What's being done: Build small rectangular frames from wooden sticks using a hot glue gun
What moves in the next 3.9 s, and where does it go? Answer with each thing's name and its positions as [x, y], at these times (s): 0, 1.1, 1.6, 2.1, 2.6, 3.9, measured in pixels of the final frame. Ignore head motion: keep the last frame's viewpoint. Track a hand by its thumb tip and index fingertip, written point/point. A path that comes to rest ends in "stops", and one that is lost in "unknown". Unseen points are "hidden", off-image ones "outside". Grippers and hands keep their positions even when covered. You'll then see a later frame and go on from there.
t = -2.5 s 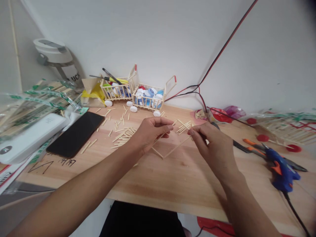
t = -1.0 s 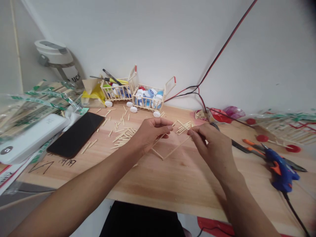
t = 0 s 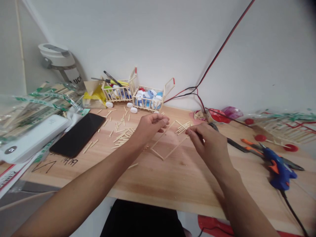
left hand: [170, 120]/[170, 120] [176, 128]/[174, 127] stops

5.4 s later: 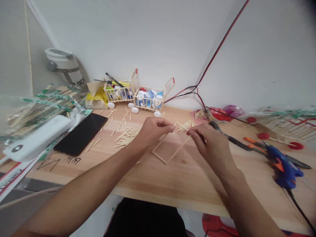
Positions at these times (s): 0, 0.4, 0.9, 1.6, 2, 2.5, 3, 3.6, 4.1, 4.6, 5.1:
rectangular wooden stick frame: [171, 144] [171, 144] [171, 143] [171, 144] [171, 144] [172, 144] [170, 138] [162, 131] [163, 131] [160, 134] [165, 133]
left hand: [178, 128]/[175, 128] [177, 128]/[175, 128] [177, 128]/[175, 128] [177, 128]/[175, 128] [178, 128]/[175, 128] [176, 128]/[174, 128] [175, 122]/[172, 123] [167, 115]/[163, 116] stops
right hand: [190, 132]/[189, 136] [191, 132]/[189, 136] [190, 132]/[189, 136] [190, 132]/[189, 137] [190, 132]/[190, 137] [190, 132]/[189, 136] [189, 125]/[187, 130] [180, 117]/[178, 121] [182, 116]/[179, 121] [186, 114]/[181, 120] [182, 119]/[179, 117]

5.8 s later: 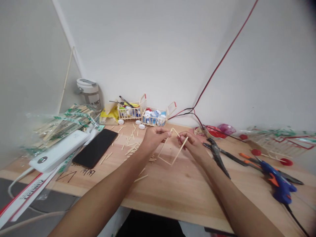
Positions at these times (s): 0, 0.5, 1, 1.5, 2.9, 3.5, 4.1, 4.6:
right hand: [180, 137]/[178, 140] [187, 134]/[184, 137] [189, 135]/[187, 138] [189, 136]/[186, 139] [188, 137]/[186, 142] [188, 137]/[188, 143] [188, 138]/[190, 146] [187, 138]/[190, 146]

